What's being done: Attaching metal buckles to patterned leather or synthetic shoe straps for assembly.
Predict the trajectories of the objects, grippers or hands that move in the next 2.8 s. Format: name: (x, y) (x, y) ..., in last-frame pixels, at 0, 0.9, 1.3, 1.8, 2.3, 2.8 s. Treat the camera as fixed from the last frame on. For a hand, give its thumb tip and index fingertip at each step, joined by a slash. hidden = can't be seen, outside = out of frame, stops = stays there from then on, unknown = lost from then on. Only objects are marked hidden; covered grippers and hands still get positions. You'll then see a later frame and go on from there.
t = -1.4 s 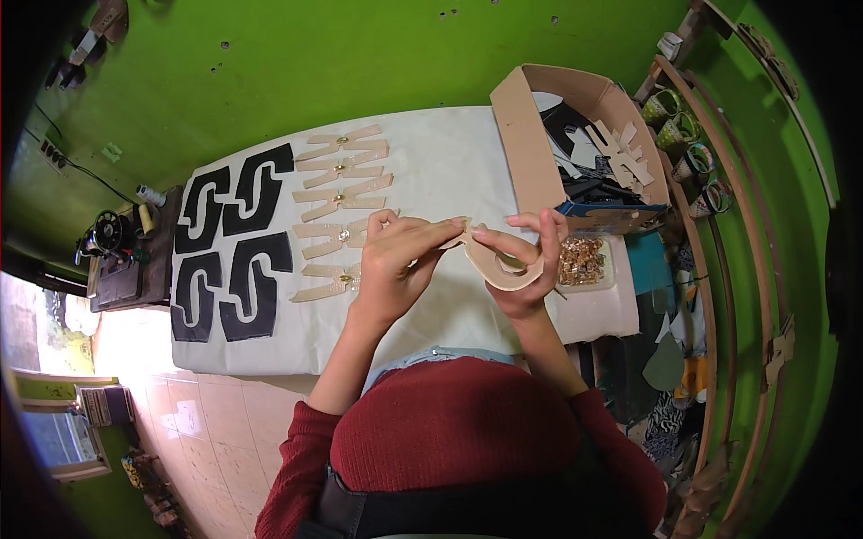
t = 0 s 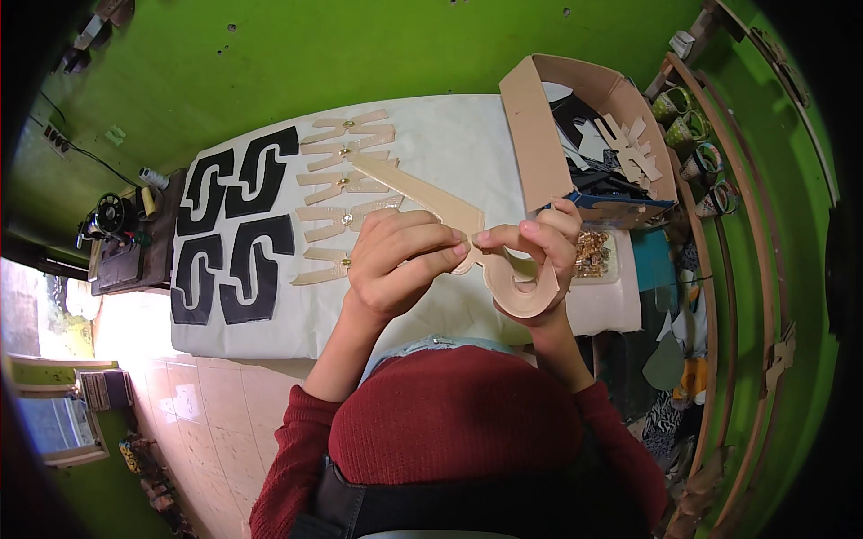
beige patterned shoe strap with gold buckle: (473, 249) (472, 251) (443, 254) (416, 264) (362, 306) (354, 303)
left hand: (455, 248)/(457, 250) (447, 246)/(448, 248) (410, 262)/(402, 255) (387, 278)/(385, 264) (334, 317)/(325, 312) (316, 312)/(305, 311)
right hand: (474, 250)/(518, 227) (468, 260)/(529, 233) (454, 250)/(469, 222) (446, 247)/(449, 242) (396, 287)/(395, 283) (390, 284)/(388, 278)

